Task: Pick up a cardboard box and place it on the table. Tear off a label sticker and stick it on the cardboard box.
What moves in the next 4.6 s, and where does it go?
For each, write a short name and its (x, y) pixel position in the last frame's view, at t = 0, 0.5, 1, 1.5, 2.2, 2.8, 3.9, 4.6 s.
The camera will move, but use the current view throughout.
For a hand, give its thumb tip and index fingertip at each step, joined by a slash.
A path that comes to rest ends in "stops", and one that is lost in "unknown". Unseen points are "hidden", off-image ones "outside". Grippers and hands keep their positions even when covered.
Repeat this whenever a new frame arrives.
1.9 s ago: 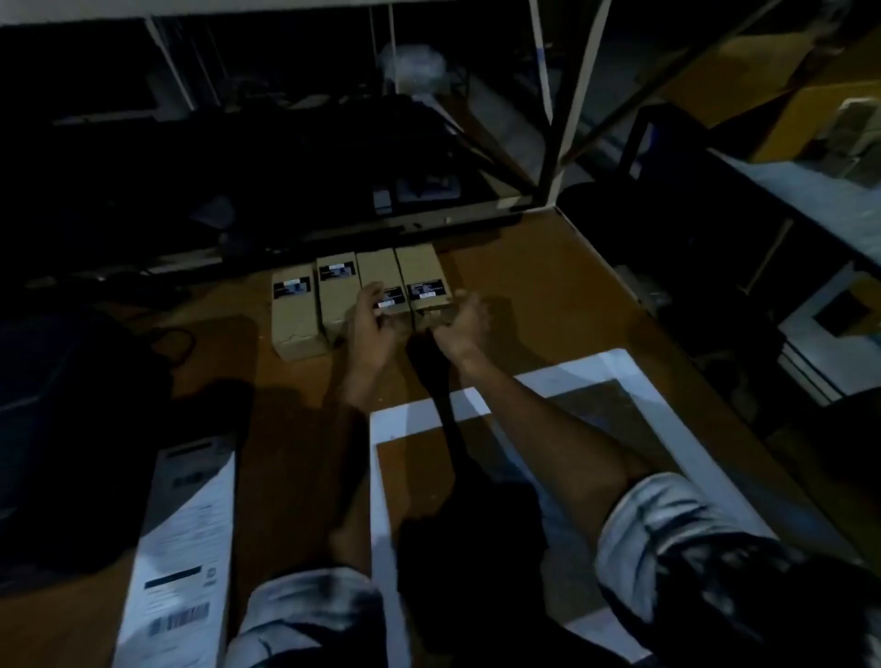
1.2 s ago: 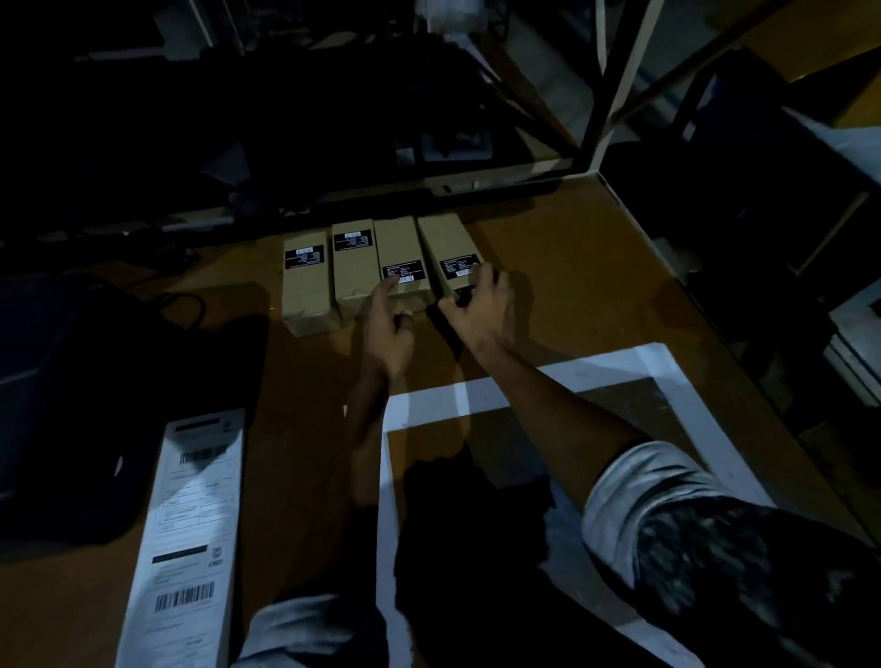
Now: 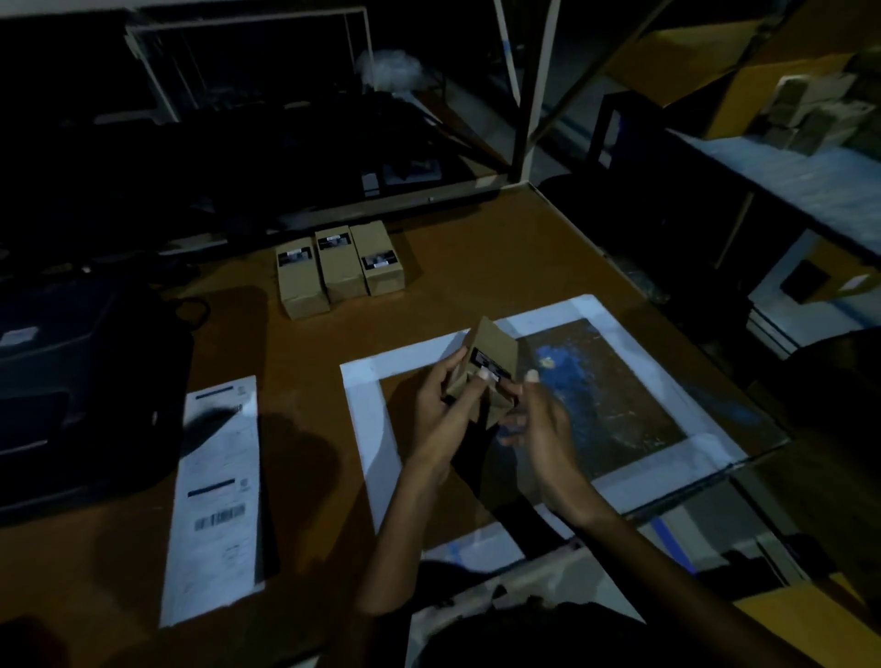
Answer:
small cardboard box with black sticker: (486, 368) (556, 422) (511, 410) (490, 422) (494, 415) stops
white barcode label sticker: (215, 540) (215, 540) (215, 540) (215, 540) (215, 540) (241, 504) (286, 521) (290, 533)
folded strip of white shipping labels: (216, 493) (216, 493) (216, 493) (216, 493) (216, 493) (222, 492) (253, 528) (257, 529)
left hand: (485, 373)/(472, 348) (533, 416)/(522, 387) (452, 404)/(454, 418) (434, 432)/(448, 449) (209, 496)/(219, 490) (159, 474)/(163, 466) (215, 468)/(216, 449) (217, 481)/(215, 461)
right hand: (531, 373)/(500, 381) (601, 387)/(599, 373) (550, 408)/(546, 384) (494, 408)/(529, 376) (250, 495)/(271, 471) (241, 469)/(230, 470) (244, 486)/(229, 455) (245, 490)/(238, 492)

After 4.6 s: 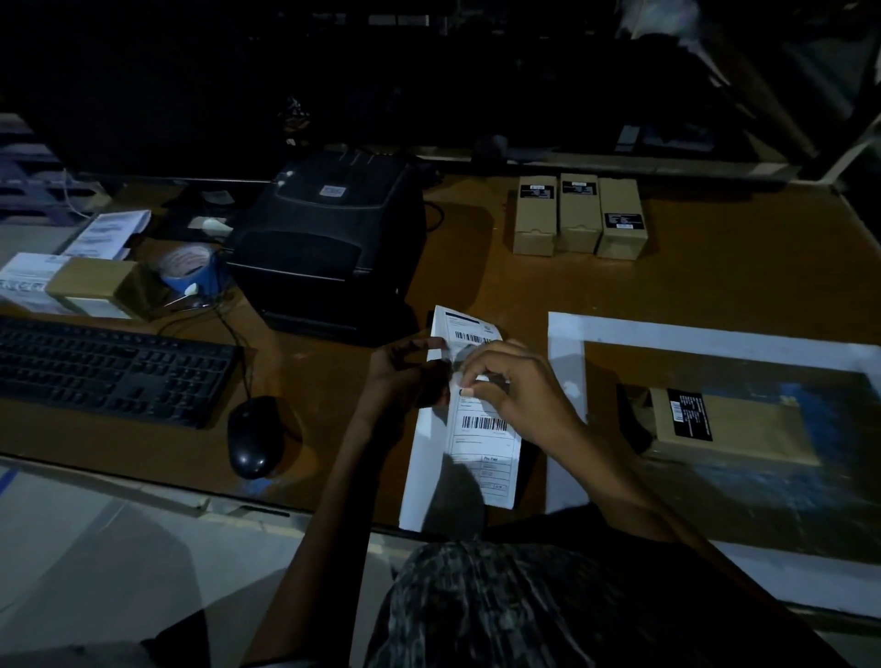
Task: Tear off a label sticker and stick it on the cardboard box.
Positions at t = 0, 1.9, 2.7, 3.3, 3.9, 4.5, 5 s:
white barcode label sticker: (486, 438) (566, 446) (853, 572) (878, 470) (811, 439) (776, 438) (766, 443)
folded strip of white shipping labels: (443, 420) (455, 403) stops
left hand: (445, 366)/(447, 349) (449, 350)/(438, 359) (844, 510)/(833, 522) (821, 411)/(788, 432) (800, 376)/(792, 378) (758, 382)/(738, 386) (754, 392)/(736, 392)
right hand: (467, 385)/(464, 383) (648, 422)/(690, 402) outside (855, 504)/(848, 493) (816, 465)/(796, 470) (791, 461)/(775, 470) (779, 461)/(765, 469)

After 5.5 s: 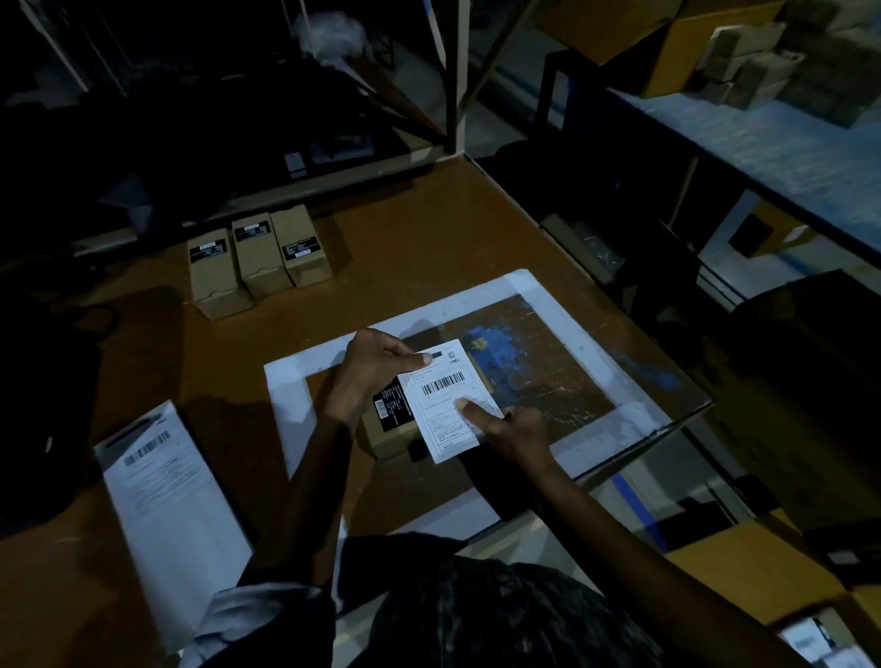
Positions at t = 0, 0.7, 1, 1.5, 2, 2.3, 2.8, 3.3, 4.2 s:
small cardboard box with black sticker: (406, 410) (406, 410) (406, 410) (406, 410) (408, 399) (401, 400) (403, 395) (409, 393) (419, 394)
left hand: (429, 361)/(420, 366) (431, 365)/(422, 369) (434, 362)/(423, 369) (419, 367)/(360, 330) (371, 377)/(360, 352) (377, 387)/(366, 354) (376, 388)/(368, 356) (377, 391)/(363, 357) (404, 377)/(405, 346)
right hand: (459, 409)/(463, 417) (459, 409)/(464, 416) (461, 403)/(461, 421) (464, 402)/(490, 406) (403, 424)/(417, 371) (386, 430)/(403, 374) (398, 430)/(413, 373) (430, 416)/(448, 364) (469, 389)/(444, 356)

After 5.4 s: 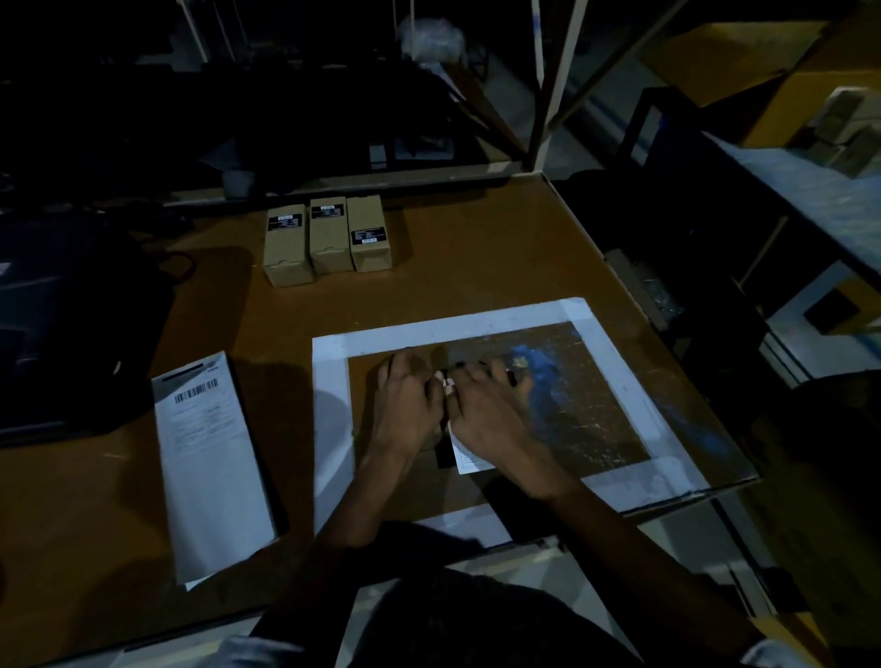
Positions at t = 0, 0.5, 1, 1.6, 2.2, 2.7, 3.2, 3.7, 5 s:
small cardboard box with black sticker: (449, 394) (450, 401) (448, 401) (447, 401) (448, 403) (453, 405) (457, 413) stops
white barcode label sticker: (471, 423) (472, 418) (471, 418) (472, 418) (463, 422) (484, 421) (487, 421) (472, 381) (472, 377)
left hand: (432, 375)/(432, 382) (432, 370)/(430, 397) (430, 369)/(432, 396) (428, 370)/(431, 395) (427, 367)/(431, 395) (430, 367)/(431, 396) (420, 454)/(392, 392) (401, 417)/(373, 371) (451, 432)/(459, 385)
right hand: (448, 386)/(450, 382) (482, 390)/(478, 371) (488, 389)/(486, 366) (486, 387)/(486, 367) (469, 397)/(473, 378) (508, 376)/(499, 368) (532, 433)/(522, 401) (521, 415)/(508, 403) (500, 427)/(493, 375)

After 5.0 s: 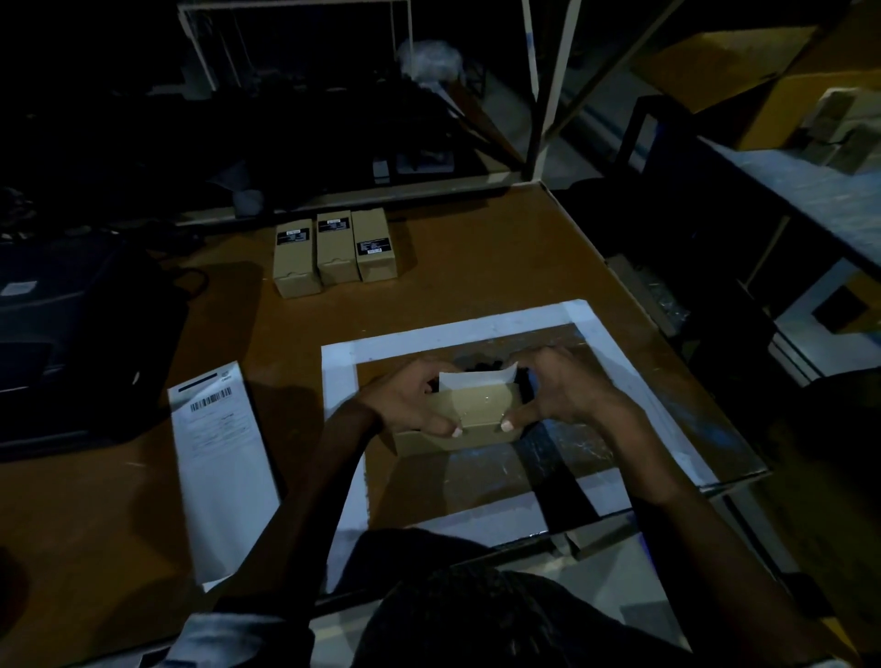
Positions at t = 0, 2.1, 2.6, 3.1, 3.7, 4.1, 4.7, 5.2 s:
white barcode label sticker: (478, 377) (474, 394) (475, 395) (476, 395) (480, 392) (481, 398) stops
left hand: (458, 431)/(465, 386) (461, 430)/(425, 371) unknown
right hand: (506, 425)/(498, 374) (475, 419)/(499, 367) unknown

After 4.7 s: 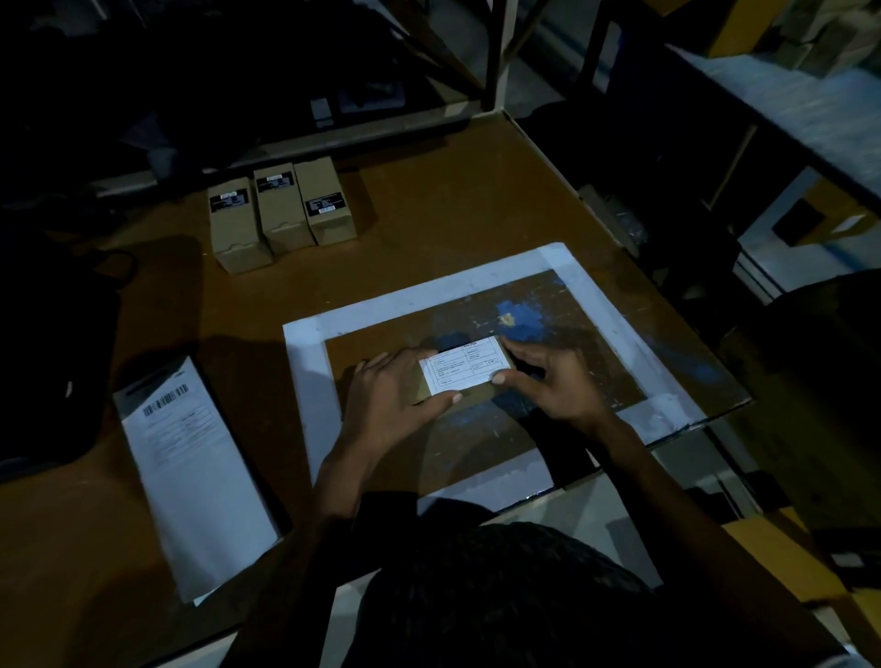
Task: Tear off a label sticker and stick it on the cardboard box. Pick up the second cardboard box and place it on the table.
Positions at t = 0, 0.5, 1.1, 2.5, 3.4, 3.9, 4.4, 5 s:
small cardboard box with black sticker: (446, 376) (445, 372) (442, 377) (481, 375) (564, 301) stops
white barcode label sticker: (464, 366) (464, 365) (459, 371) (494, 382) (576, 314) stops
left hand: (453, 396)/(431, 353) (453, 393)/(433, 351) (444, 413)/(412, 336) (437, 403)/(417, 335) (458, 405)/(413, 365) (426, 394)/(404, 366) (326, 341)/(324, 337) (325, 341)/(327, 336)
right hand: (496, 377)/(495, 337) (475, 382)/(485, 345) (462, 389)/(471, 332) (506, 407)/(531, 361) (564, 349)/(609, 310) (524, 347)/(550, 303) (432, 311)/(455, 273) (506, 323)/(524, 293)

